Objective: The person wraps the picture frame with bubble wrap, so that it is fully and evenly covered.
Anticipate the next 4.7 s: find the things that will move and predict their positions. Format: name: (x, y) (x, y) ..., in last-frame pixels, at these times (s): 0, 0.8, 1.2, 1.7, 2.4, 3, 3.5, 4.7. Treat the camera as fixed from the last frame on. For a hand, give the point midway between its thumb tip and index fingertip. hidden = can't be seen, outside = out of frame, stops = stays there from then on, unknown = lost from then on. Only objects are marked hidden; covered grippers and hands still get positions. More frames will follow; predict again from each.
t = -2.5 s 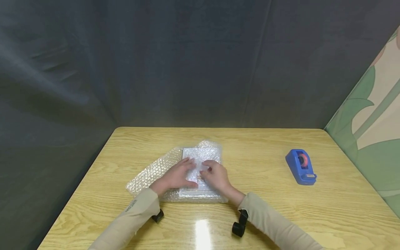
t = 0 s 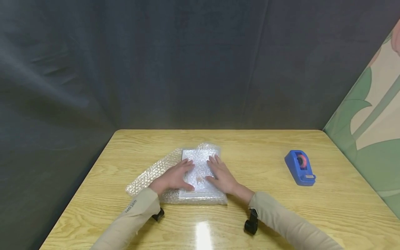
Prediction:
clear bubble wrap sheet: (185, 177) (184, 177) (183, 178) (183, 178) (184, 177) (198, 176) stops

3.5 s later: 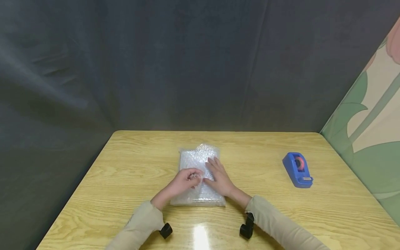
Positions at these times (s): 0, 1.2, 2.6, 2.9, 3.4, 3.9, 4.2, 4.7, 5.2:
left hand: (207, 177) (187, 181) (191, 179) (191, 172) (194, 171) (198, 170) stops
right hand: (210, 171) (209, 172) (210, 176) (210, 176) (209, 174) (209, 173) (209, 172) (213, 168) (249, 166)

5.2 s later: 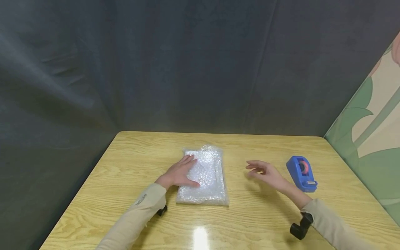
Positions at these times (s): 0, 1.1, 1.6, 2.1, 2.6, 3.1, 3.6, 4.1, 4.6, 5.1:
piece of clear tape: hidden hidden hidden (309, 181) (312, 179) (315, 186) (316, 197) (313, 199) (315, 191) (311, 185)
right hand: (253, 168) (315, 178) (314, 182) (316, 182) (320, 182) (323, 191) (321, 203) (319, 205) (321, 195) (318, 188)

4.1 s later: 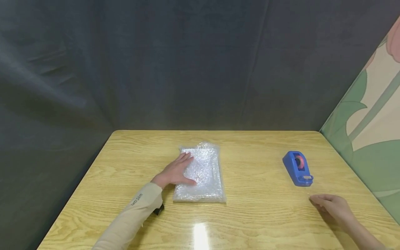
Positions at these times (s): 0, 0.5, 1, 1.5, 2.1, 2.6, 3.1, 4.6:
piece of clear tape: (309, 194) (311, 185) (307, 180) (307, 180) (307, 180) (307, 179) (303, 181) (207, 160)
right hand: (315, 199) (317, 190) (314, 183) (313, 183) (312, 184) (313, 184) (306, 183) (213, 161)

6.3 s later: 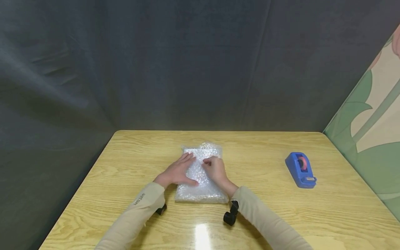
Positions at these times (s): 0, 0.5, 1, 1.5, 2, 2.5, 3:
right hand: (208, 163) (209, 160) (207, 164) (206, 165) (206, 166) (206, 166) (220, 174)

